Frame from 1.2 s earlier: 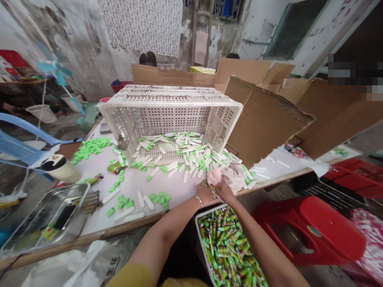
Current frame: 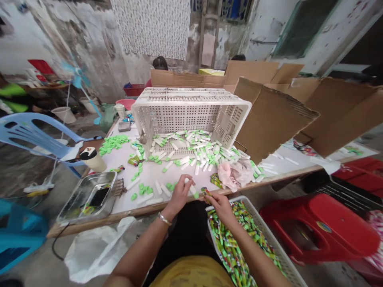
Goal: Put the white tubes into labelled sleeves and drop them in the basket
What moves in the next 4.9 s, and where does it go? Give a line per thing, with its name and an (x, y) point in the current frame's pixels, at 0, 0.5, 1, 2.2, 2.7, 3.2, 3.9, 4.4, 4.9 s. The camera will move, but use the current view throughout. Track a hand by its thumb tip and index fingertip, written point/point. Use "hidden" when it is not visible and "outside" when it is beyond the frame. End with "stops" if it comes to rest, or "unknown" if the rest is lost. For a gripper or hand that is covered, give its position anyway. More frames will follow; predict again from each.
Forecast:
white tube with green cap: (191, 187) (194, 186) (198, 191) hidden hidden hidden hidden hidden hidden
white tube with green cap: hidden hidden hidden (186, 163) (186, 168) (192, 182) (198, 184) (203, 182) (204, 187)
green printed sleeve: hidden hidden hidden hidden (229, 169) (220, 185) (215, 195) (215, 194) (209, 192)
left hand: (191, 180)/(192, 179) (190, 175)/(192, 176) (198, 185)/(199, 188) (185, 168)/(188, 168) (186, 172)/(185, 167) (192, 174)/(189, 175) (197, 176)/(195, 174) (200, 174)/(198, 172) (205, 185)/(205, 189)
right hand: (206, 195)/(205, 202) (203, 198)/(200, 194) (201, 194)/(201, 191) (219, 178)/(220, 177) (229, 170)/(227, 170) (216, 185)/(218, 187) (214, 193)/(212, 196) (211, 193)/(209, 190) (207, 191)/(205, 188)

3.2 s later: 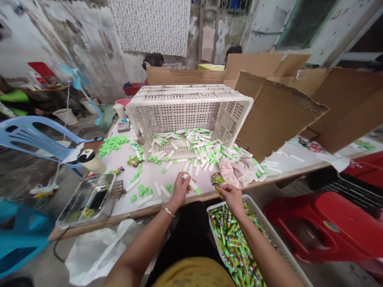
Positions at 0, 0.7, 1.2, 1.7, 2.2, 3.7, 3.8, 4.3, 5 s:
white tube with green cap: (191, 183) (197, 187) (201, 184) (203, 189) (213, 208) hidden hidden hidden hidden
green printed sleeve: (220, 187) (215, 197) (215, 196) (209, 194) (219, 207) hidden hidden hidden hidden
green printed sleeve: hidden hidden hidden hidden hidden hidden hidden (231, 176) (216, 189)
left hand: (191, 175)/(188, 176) (196, 178)/(194, 175) (199, 176)/(197, 174) (205, 187)/(205, 191) (207, 190)/(207, 186) (195, 182)/(195, 179) (195, 182)/(195, 179) (196, 183)/(195, 181) (191, 182)/(190, 176)
right hand: (216, 186)/(218, 189) (214, 195)/(212, 198) (211, 196)/(209, 192) (206, 193)/(205, 190) (221, 210)/(220, 205) unknown

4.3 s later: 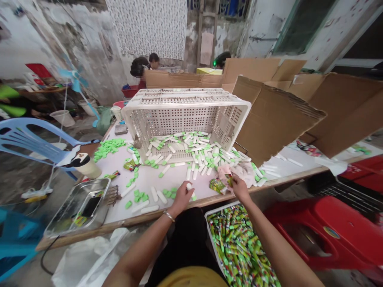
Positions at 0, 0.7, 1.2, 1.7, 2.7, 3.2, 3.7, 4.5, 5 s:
green printed sleeve: (230, 181) (214, 196) (210, 202) (210, 202) hidden hidden hidden hidden hidden
left hand: (193, 189)/(193, 186) (189, 189)/(187, 182) (191, 182)/(190, 175) (196, 186)/(195, 183) (190, 178)/(189, 176) (184, 176)/(184, 175) (185, 182)/(185, 183) (212, 176)/(213, 175) (214, 169)/(214, 170)
right hand: (230, 179)/(227, 181) (211, 196)/(211, 205) (206, 203)/(207, 210) (202, 204)/(203, 196) (247, 225)/(245, 217) (217, 183)/(221, 181) (222, 181)/(223, 182) (227, 182)/(227, 179) (219, 180)/(218, 182)

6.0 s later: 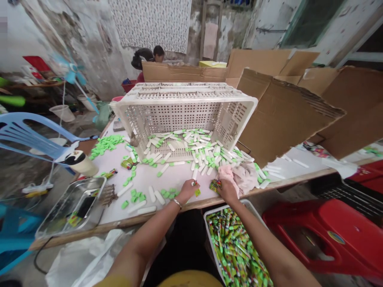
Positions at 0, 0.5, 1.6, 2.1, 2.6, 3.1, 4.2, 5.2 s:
white tube with green cap: hidden (189, 199) (196, 198) (195, 200) (194, 200) (196, 200) (206, 201) (196, 206)
bunch of green printed sleeves: (215, 186) (216, 187) (216, 187) (215, 187) (215, 187) (216, 188) (216, 189) (210, 207)
left hand: (200, 185)/(199, 186) (201, 186)/(198, 186) (206, 186)/(203, 187) (205, 187)/(203, 186) (205, 187)/(202, 187) (208, 187)/(204, 187) (218, 186)/(215, 189) (215, 207)/(209, 201)

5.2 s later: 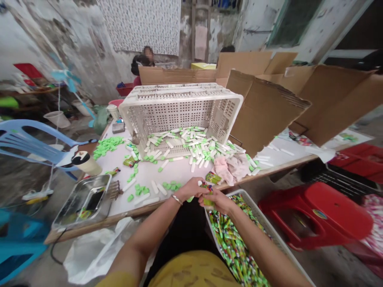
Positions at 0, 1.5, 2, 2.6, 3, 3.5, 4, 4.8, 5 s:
white tube with green cap: (195, 191) (178, 191) (196, 183) (191, 189) (189, 200) (192, 182) (196, 187) (206, 197) hidden
green printed sleeve: hidden hidden (213, 188) (206, 199) (206, 195) (207, 196) (205, 197) (210, 196) hidden
bunch of green printed sleeves: (207, 191) (226, 169) (215, 177) (212, 194) (214, 194) (216, 196) (212, 195) (217, 195) (222, 202)
left hand: (211, 190)/(206, 186) (187, 189)/(186, 191) (205, 182)/(203, 184) (201, 188)/(199, 191) (199, 190)/(197, 192) (190, 171)/(191, 171) (196, 175)/(196, 176) (207, 189)/(213, 190) (213, 197)/(218, 196)
right hand: (204, 195)/(202, 195) (223, 168)/(225, 168) (211, 180)/(209, 182) (206, 190)/(203, 189) (202, 196)/(204, 196) (204, 201)/(205, 200) (202, 202)/(202, 198) (208, 203)/(208, 199) (213, 207)/(213, 205)

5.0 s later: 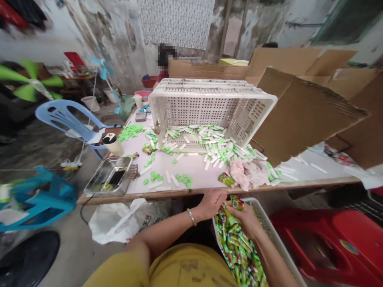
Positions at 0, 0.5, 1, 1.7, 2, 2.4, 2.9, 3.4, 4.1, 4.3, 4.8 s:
bunch of green printed sleeves: (235, 203) (249, 214) (231, 184) (225, 182) (226, 185) (229, 182) (232, 190) (232, 194) (229, 188) (232, 190) hidden
white tube with green cap: hidden hidden (202, 163) (208, 185) (209, 187) (209, 189) (207, 182) (215, 178) (217, 185) (217, 184) hidden
green printed sleeve: hidden hidden hidden (216, 192) (218, 194) (219, 194) (223, 194) (224, 191) (222, 190) (223, 190) hidden
left hand: (226, 196)/(231, 196) (201, 165)/(201, 166) (201, 165)/(201, 163) (217, 180)/(214, 183) (218, 185)/(216, 186) (217, 184)/(214, 185) (210, 178)/(208, 178) (212, 168)/(210, 167) (219, 183)/(218, 187) (219, 182)/(220, 186) (222, 166)/(222, 168)
right hand: (225, 206)/(224, 204) (247, 207)/(246, 207) (222, 187)/(224, 186) (215, 187)/(215, 184) (216, 191)/(216, 186) (225, 182)/(220, 183) (222, 189)/(222, 188) (221, 193)/(222, 195) (219, 192)/(218, 191) (223, 195)/(220, 193) unknown

